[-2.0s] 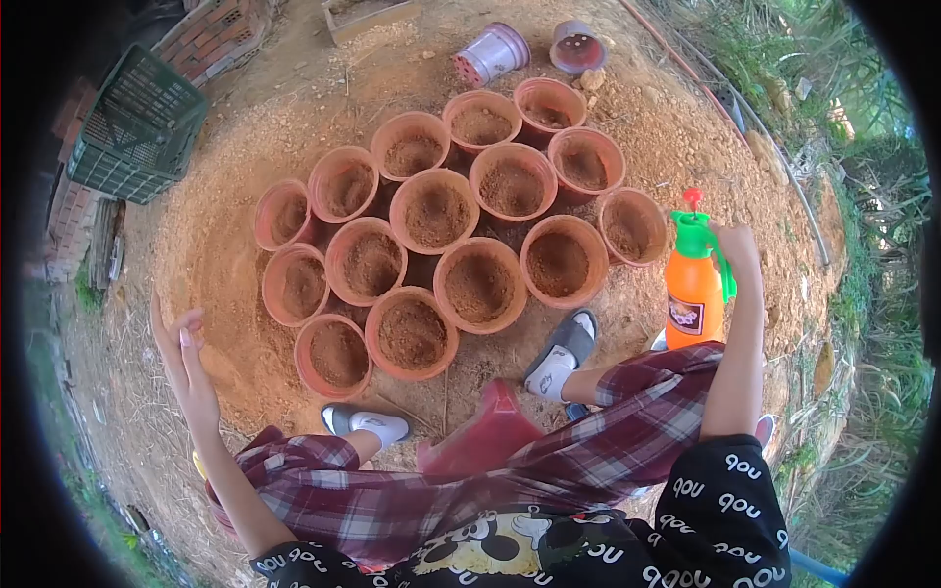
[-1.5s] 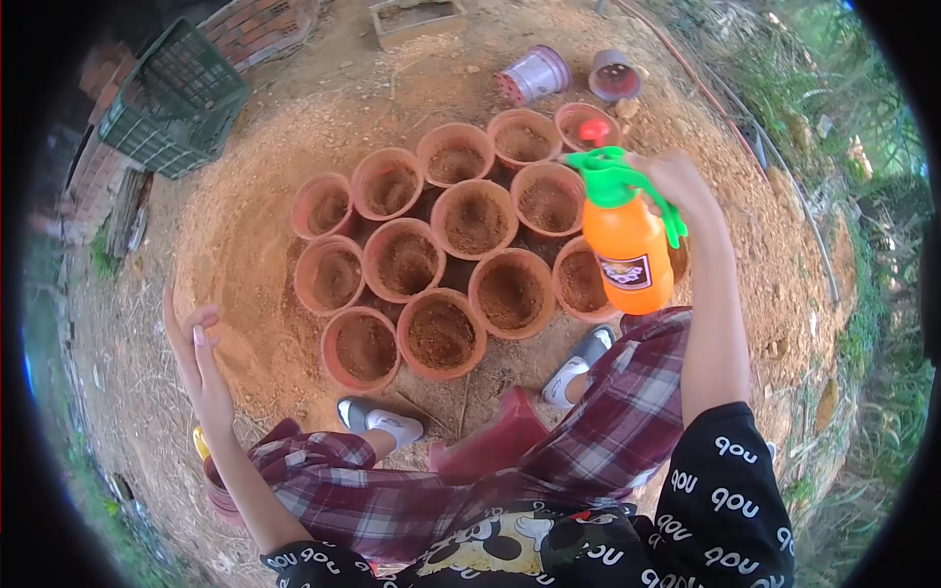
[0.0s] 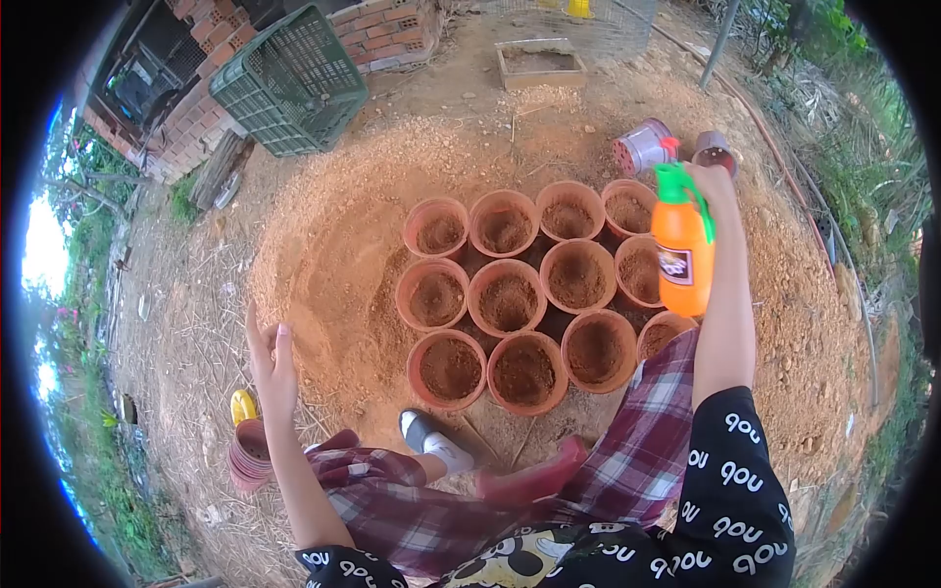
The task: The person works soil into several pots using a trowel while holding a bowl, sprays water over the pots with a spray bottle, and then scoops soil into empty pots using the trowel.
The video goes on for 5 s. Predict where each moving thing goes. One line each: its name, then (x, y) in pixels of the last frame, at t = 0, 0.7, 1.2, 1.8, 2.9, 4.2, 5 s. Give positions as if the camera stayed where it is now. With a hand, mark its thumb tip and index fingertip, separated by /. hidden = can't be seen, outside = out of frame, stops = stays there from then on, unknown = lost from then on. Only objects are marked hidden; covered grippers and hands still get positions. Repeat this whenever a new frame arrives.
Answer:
orange spray bottle with green top: (682, 243) (674, 252) (785, 334) (796, 410) (800, 388) (792, 387) (792, 387)
left hand: (280, 326)/(254, 302) (319, 291)/(291, 264) (343, 277)/(313, 250) (343, 286)/(318, 257) (404, 272)/(378, 239) (373, 296)/(339, 270) (254, 325)/(227, 308)
right hand: (686, 166)/(692, 185) (666, 171)/(669, 189) (793, 268)/(794, 286) (836, 373)/(823, 390) (827, 392)/(810, 410) (598, 303)/(605, 294) (804, 485)/(847, 427)

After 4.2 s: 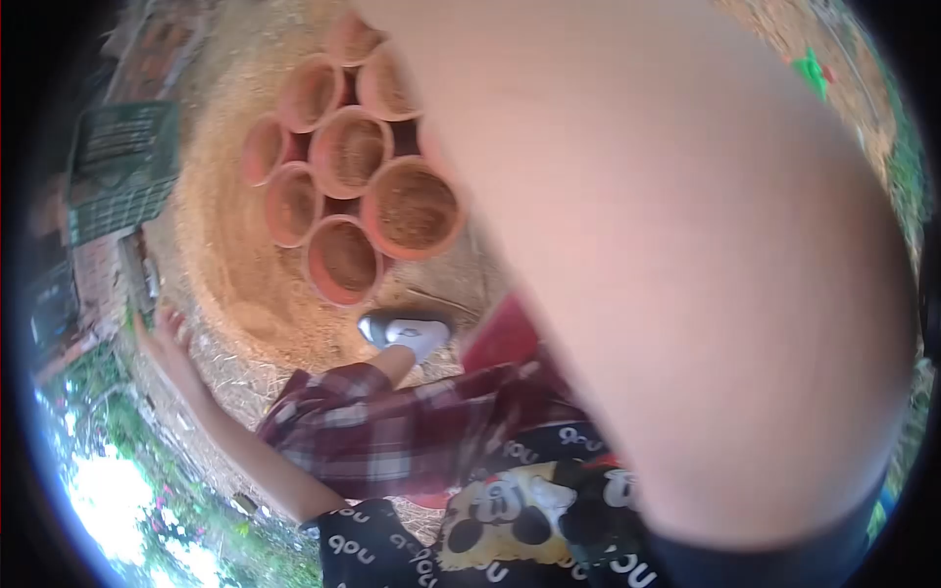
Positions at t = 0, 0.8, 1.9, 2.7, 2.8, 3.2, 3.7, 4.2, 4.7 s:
terracotta-colored plastic pot: (293, 204) (293, 204) (293, 204) (280, 208) (285, 205) (281, 220) (263, 253) (267, 247) (231, 263)
left hand: (158, 311)/(141, 310) (128, 416)/(123, 414) (169, 444)/(167, 445) (278, 240)/(289, 243) (279, 238)/(290, 242) (277, 250)/(286, 253) (266, 285)/(267, 282) (261, 284)/(277, 268) (221, 281)/(248, 265)

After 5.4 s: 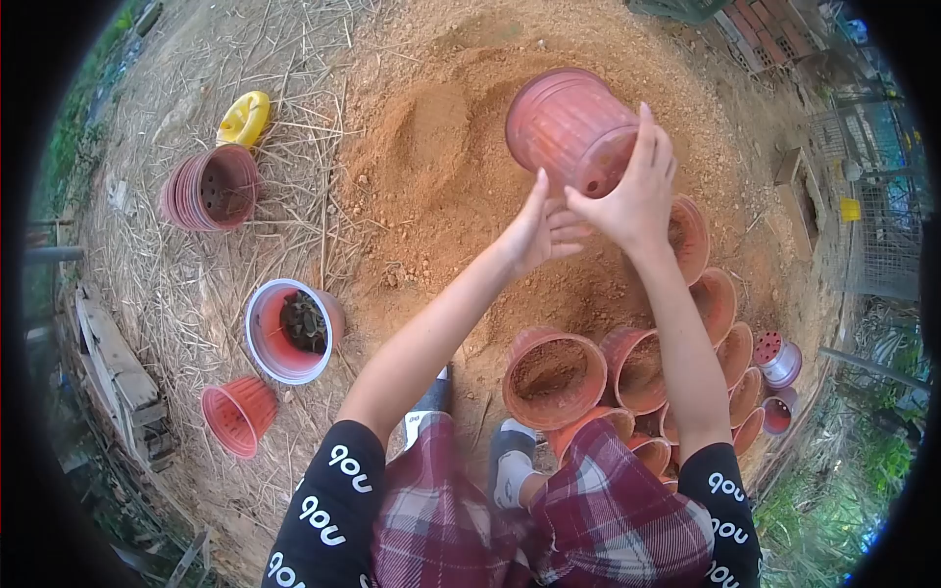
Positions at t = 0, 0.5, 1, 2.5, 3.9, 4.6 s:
terracotta-colored plastic pot: (573, 132) (582, 135) (853, 486) (702, 325) (523, 194) (445, 228)
metal hand trowel: hidden hidden hidden hidden (566, 569) (637, 223)
left hand: (532, 170)/(578, 197) (352, 311)/(377, 305) (226, 489)/(235, 467) (280, 576)/(295, 509) (346, 123)/(347, 136) (390, 245)/(398, 261)
right hand: (584, 186)/(647, 106) (601, 185)/(673, 83) unknown

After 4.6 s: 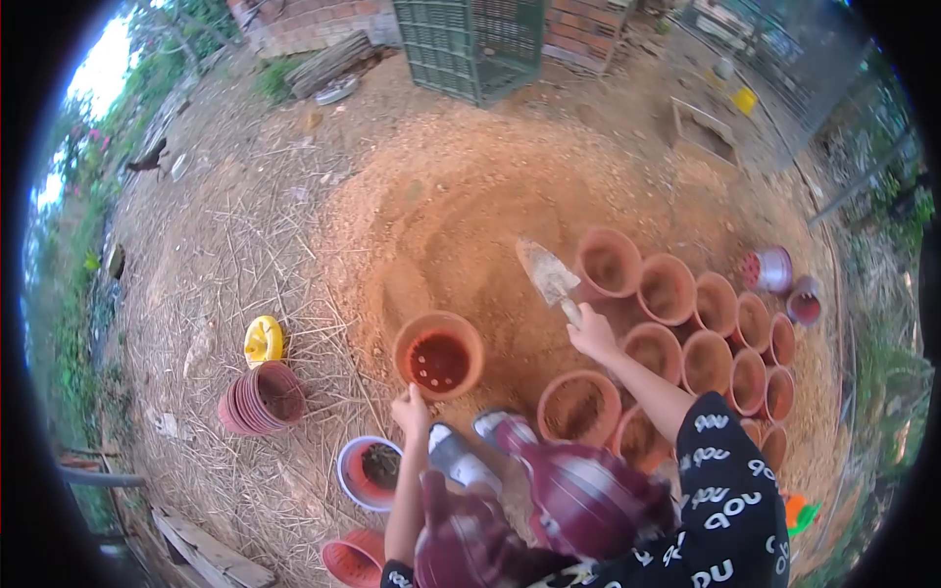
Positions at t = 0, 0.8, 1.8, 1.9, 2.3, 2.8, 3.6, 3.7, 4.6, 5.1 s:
metal hand trowel: (551, 279) (516, 293) (522, 262) (511, 274) (513, 287) (512, 276) (509, 290) (507, 289) (502, 269) (501, 293)
left hand: (412, 383)/(423, 391) (430, 381)/(440, 387) (432, 372)/(441, 379) stops
right hand: (572, 326)/(580, 313) (526, 325)/(530, 320) (533, 296)/(540, 285) (517, 306)/(525, 295) (517, 320)/(521, 312) (536, 320)/(537, 297) (516, 323)/(518, 310) (515, 322)/(516, 310) (513, 293)/(511, 278) (510, 323)/(509, 310)

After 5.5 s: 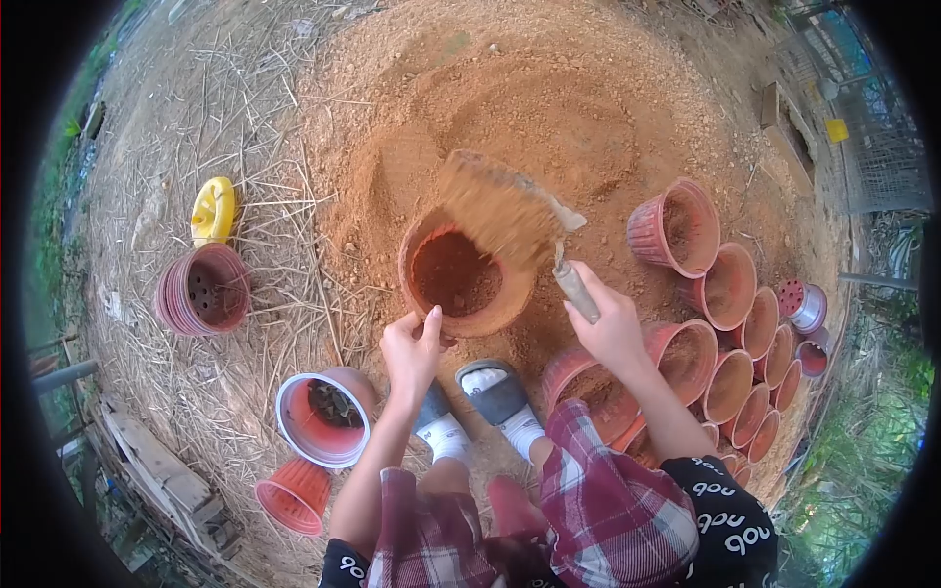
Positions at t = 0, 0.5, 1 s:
metal hand trowel: (529, 218) (569, 236) (579, 234)
right hand: (571, 307)/(577, 262) (579, 283)/(582, 262) (581, 279)/(584, 251)

